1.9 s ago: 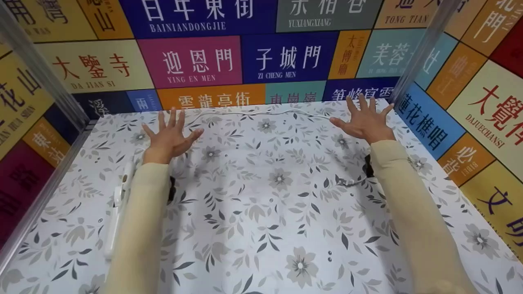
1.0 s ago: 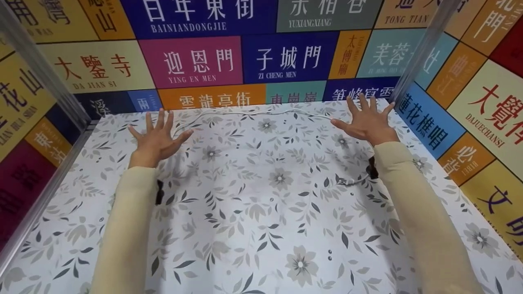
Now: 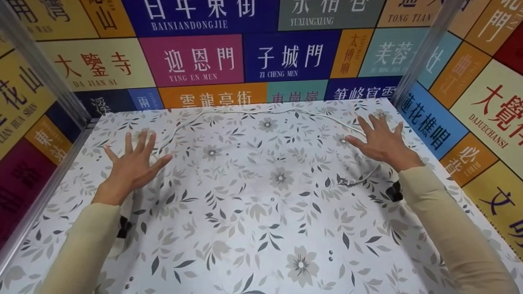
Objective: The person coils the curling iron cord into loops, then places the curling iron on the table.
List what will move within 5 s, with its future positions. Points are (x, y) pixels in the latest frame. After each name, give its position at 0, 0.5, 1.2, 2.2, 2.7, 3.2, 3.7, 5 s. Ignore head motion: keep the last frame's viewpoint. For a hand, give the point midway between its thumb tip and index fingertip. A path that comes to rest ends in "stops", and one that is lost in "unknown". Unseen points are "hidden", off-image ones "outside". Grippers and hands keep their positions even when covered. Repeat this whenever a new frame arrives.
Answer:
white curling iron with cord: (121, 204) (121, 204) (121, 204) (121, 199) (133, 182) (146, 164) (171, 149) (230, 141)
left hand: (169, 141) (150, 158) (133, 176) (129, 186) (144, 177) (157, 157) (183, 145) (238, 140)
right hand: (356, 124) (362, 141) (358, 170) (356, 179) (371, 176) (391, 172) (398, 170) (322, 153)

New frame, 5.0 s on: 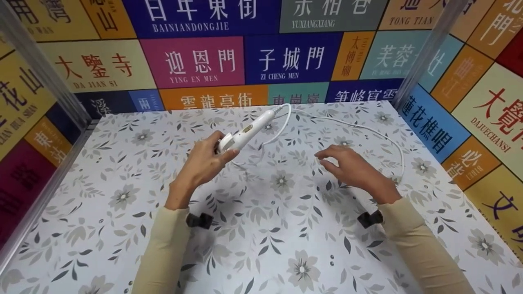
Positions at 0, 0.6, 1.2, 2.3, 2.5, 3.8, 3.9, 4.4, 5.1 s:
white curling iron with cord: (231, 145) (236, 145) (236, 149) (231, 155) (233, 156) (246, 164) (243, 161) (237, 155) (250, 172)
left hand: (239, 143) (245, 141) (244, 146) (237, 153) (237, 155) (251, 166) (248, 161) (244, 154) (257, 172)
right hand: (323, 156) (276, 147) (282, 159) (283, 157) (288, 165) (286, 151) (285, 150) (292, 160) (297, 151)

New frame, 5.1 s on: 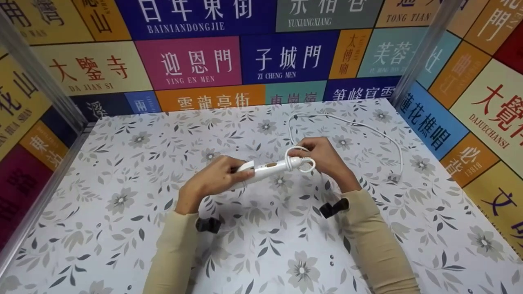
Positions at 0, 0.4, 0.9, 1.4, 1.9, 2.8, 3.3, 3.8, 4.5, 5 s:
white curling iron with cord: (248, 174) (250, 177) (243, 162) (234, 155) (236, 159) (247, 178) (248, 179) (244, 166) (229, 153) (232, 158)
left hand: (256, 173) (257, 176) (247, 163) (242, 153) (241, 159) (253, 177) (256, 179) (249, 166) (238, 149) (238, 157)
right hand: (295, 151) (290, 151) (283, 151) (283, 158) (293, 158) (292, 154) (287, 154) (283, 149) (281, 161) (288, 159)

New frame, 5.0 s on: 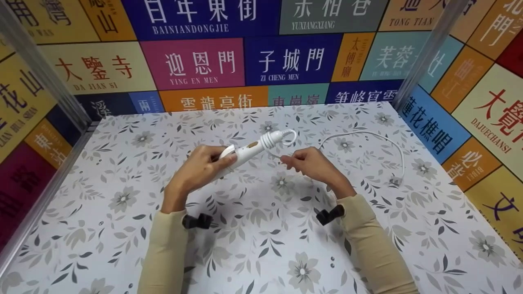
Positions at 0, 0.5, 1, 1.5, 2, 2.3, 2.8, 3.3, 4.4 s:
white curling iron with cord: (235, 158) (244, 171) (251, 180) (249, 173) (241, 162) (240, 159) (237, 157) (241, 164) (253, 182)
left hand: (240, 158) (252, 170) (259, 180) (255, 172) (244, 162) (245, 157) (245, 156) (247, 164) (259, 182)
right hand: (290, 160) (297, 153) (293, 147) (285, 150) (282, 155) (280, 157) (282, 162) (293, 162) (286, 159)

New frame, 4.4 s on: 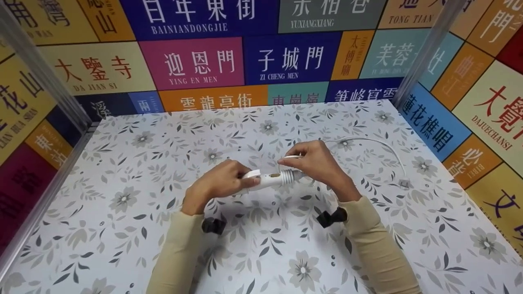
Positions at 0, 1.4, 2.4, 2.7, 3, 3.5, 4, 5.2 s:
white curling iron with cord: (253, 181) (244, 156) (248, 170) (251, 179) (253, 183) (252, 177) (247, 165) (242, 156)
left hand: (259, 181) (251, 154) (258, 170) (262, 178) (262, 183) (257, 177) (251, 166) (250, 153)

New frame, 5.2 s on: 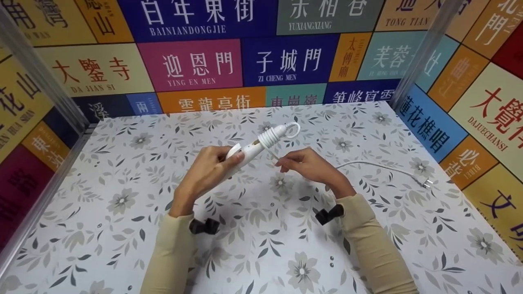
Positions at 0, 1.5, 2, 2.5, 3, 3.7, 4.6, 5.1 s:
white curling iron with cord: (240, 158) (252, 186) (246, 171) (242, 157) (237, 151) (245, 161) (251, 185) (252, 179)
left hand: (249, 154) (258, 187) (252, 171) (248, 156) (244, 149) (255, 159) (258, 187) (258, 179)

